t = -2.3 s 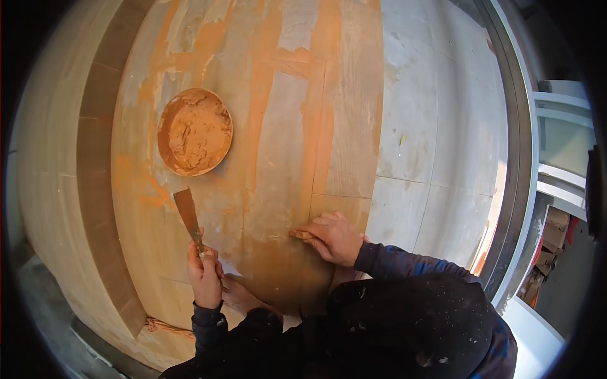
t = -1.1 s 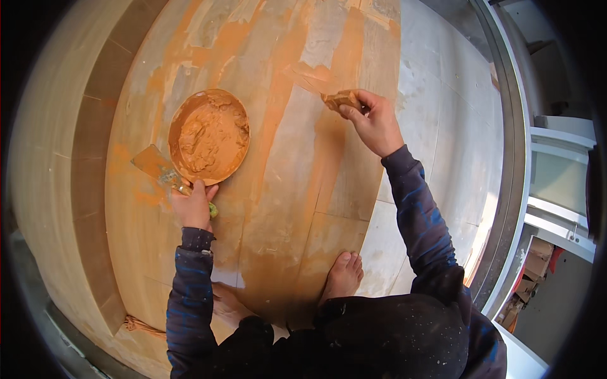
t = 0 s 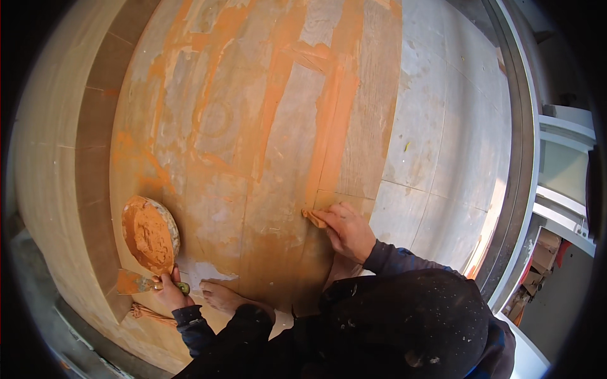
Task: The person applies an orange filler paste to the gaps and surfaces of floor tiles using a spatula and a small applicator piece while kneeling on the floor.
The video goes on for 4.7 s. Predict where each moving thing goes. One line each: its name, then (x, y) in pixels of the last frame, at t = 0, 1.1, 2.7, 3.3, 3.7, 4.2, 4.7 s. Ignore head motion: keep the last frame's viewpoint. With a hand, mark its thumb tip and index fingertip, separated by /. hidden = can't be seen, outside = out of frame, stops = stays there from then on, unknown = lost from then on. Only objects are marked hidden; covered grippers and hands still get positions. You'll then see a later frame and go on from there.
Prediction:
round bowl of orange filler paste: (151, 235) (173, 220) (175, 239) stops
metal spatula with green handle: (144, 283) (143, 268) (315, 196) (206, 199) (199, 221) (180, 221) (186, 224)
small paste-covered applicator piece: (315, 218) (338, 207) (379, 256) (380, 203) (303, 224) (301, 227) (287, 227)
left hand: (164, 271)/(159, 270) (170, 265)/(164, 260) (298, 197)/(288, 191) (192, 212)/(191, 208) (198, 242)/(203, 245) (186, 241)/(192, 245) (189, 244)/(195, 246)
right hand: (330, 230)/(316, 211) (346, 223)/(342, 204) (376, 265)/(382, 252) (381, 221)/(388, 201) (318, 235)/(320, 212) (315, 240)/(316, 216) (300, 237)/(301, 212)

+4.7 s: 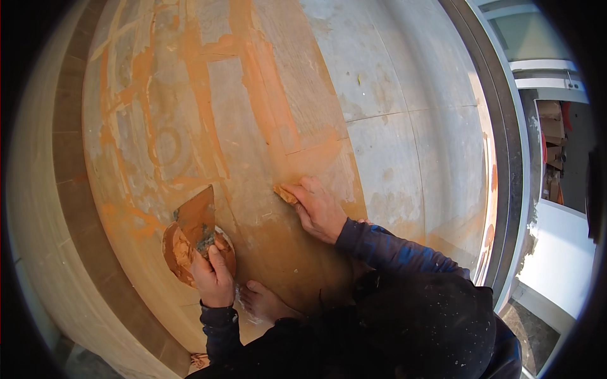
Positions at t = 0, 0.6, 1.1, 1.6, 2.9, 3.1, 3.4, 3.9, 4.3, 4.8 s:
round bowl of orange filler paste: (198, 254) (198, 254) (198, 254) (198, 254) (201, 253) (202, 251) (205, 247) (209, 259) (209, 258) (200, 266)
metal spatula with green handle: (202, 233) (196, 240) (197, 235) (196, 235) (178, 251) (178, 258) (182, 285) (187, 300) (203, 301) (268, 317)
small paste-covered applicator piece: (285, 194) (316, 136) (342, 137) (336, 138) (312, 242) (266, 158) (217, 178) (263, 223) (273, 220) (190, 232)
left hand: (211, 247)/(218, 248) (207, 252)/(217, 256) (209, 248)/(218, 253) (206, 249)/(214, 252) (192, 265)/(195, 258) (195, 273)/(192, 265) (201, 277)/(198, 285) (208, 288)/(205, 294) (217, 291)/(219, 301) (284, 318)/(284, 324)
right hand: (301, 198)/(290, 175) (315, 157)/(312, 133) (346, 157)/(338, 132) (342, 155)/(333, 133) (326, 240)/(307, 228) (278, 166)/(262, 154) (234, 185)/(217, 176) (276, 220)/(260, 213) (284, 211)/(266, 210) (199, 237)/(194, 232)

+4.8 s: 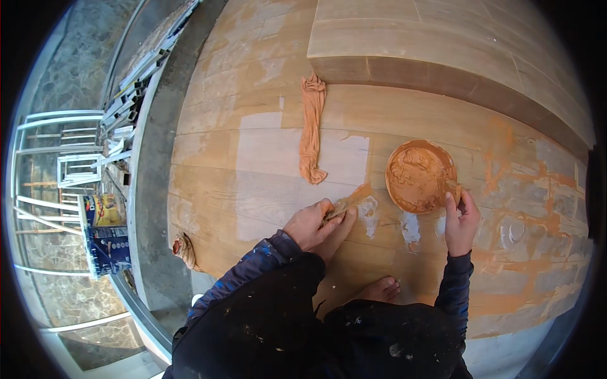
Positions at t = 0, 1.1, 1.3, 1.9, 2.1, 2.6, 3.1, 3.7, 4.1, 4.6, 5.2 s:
round bowl of orange filler paste: (421, 176) (420, 187) (418, 186) (413, 185) (390, 180) (353, 164) (348, 164) stops
metal spatula with green handle: (343, 205) (369, 163) (386, 160) (383, 150) (355, 145) (310, 143) (306, 142) (304, 144) stops
small paste-covered applicator piece: (453, 192) (433, 183) (424, 190) (408, 204) (440, 250) (386, 248) (379, 249) (414, 242) (504, 221) (406, 205) (437, 222)
left hand: (337, 220)/(327, 213) (359, 177)/(356, 170) (382, 178)/(376, 172) (377, 174)/(375, 167) (351, 169)/(349, 163) (316, 162)/(313, 154) (310, 161)/(308, 156) (307, 162)/(305, 157) stops
right hand: (447, 198)/(450, 193) (434, 197)/(435, 178) (424, 204)/(426, 186) (402, 211)/(405, 211) (436, 253)/(437, 251) (384, 262)/(394, 253) (373, 257)/(385, 249) (409, 257)/(421, 242) (489, 226)/(496, 219) (402, 219)/(410, 207) (442, 222)/(441, 217)

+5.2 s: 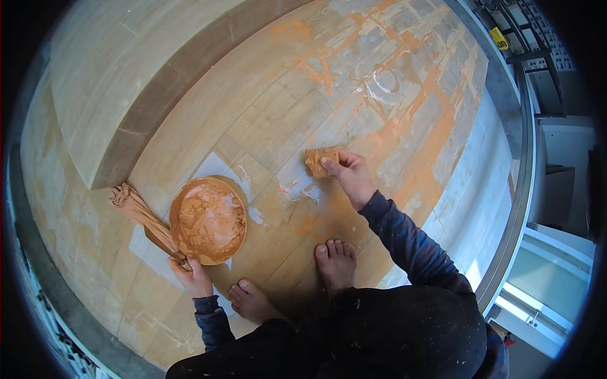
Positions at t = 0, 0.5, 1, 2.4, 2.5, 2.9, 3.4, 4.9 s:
round bowl of orange filler paste: (209, 220) (210, 219) (205, 221) (198, 235) (198, 235) (194, 233) (210, 226) (204, 214)
metal spatula with green handle: (168, 248) (170, 251) (174, 251) (165, 286) (162, 283) (186, 219) (206, 211) (152, 211)
small paste-covered applicator piece: (322, 161) (275, 190) (297, 159) (293, 194) (289, 188) (219, 210) (231, 203) (386, 221)
left hand: (189, 256)/(184, 255) (192, 257)/(186, 255) (192, 256)/(187, 258) (180, 293)/(173, 296) (175, 298)/(167, 298) (192, 238)/(178, 226) (209, 232)/(201, 218) (170, 222)/(167, 209)
right hand: (326, 157)/(321, 154) (288, 196)/(278, 177) (306, 173)/(298, 153) (304, 195)/(295, 186) (294, 190)/(292, 183) (232, 213)/(213, 206) (244, 220)/(226, 206) (381, 237)/(388, 223)

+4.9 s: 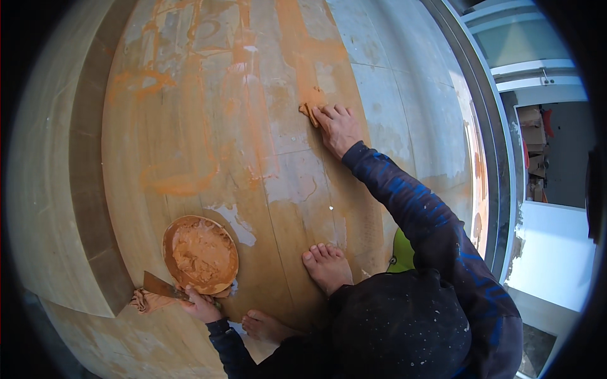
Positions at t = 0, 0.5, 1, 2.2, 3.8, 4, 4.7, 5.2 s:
small paste-covered applicator piece: (312, 112) (307, 55) (330, 187) (332, 196) (268, 179) (276, 247) (279, 250) (266, 181)
right hand: (325, 126)/(316, 112) (316, 61)/(312, 57) (345, 193)/(331, 179) (344, 203)/(335, 193) (278, 191)/(266, 178) (287, 257)/(276, 247) (290, 261)/(280, 253) (280, 200)/(271, 189)

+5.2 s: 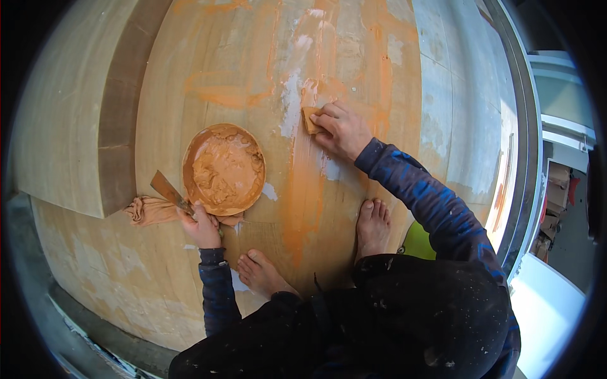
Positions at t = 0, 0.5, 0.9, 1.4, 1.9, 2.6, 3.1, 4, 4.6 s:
metal spatula with green handle: (177, 199) (174, 203) (172, 204) (174, 202) (170, 205) (175, 211) (172, 216) (172, 215) (181, 280)
small paste-covered applicator piece: (312, 119) (316, 208) (321, 49) (306, 153) (314, 194) (300, 219) (287, 111) (305, 238) (379, 43)
left hand: (196, 201)/(186, 196) (190, 203)/(183, 200) (192, 205)/(183, 200) (193, 204)/(186, 199) (190, 205)/(183, 201) (190, 210)/(184, 205) (189, 214)/(181, 211) (189, 214)/(188, 213) (197, 272)/(192, 267)
right hand: (319, 143)/(314, 129) (318, 212)/(310, 200) (332, 53)/(323, 46) (320, 168)/(309, 151) (323, 197)/(311, 189) (309, 214)/(298, 209) (303, 124)/(289, 107) (318, 240)/(302, 231) (393, 48)/(389, 42)

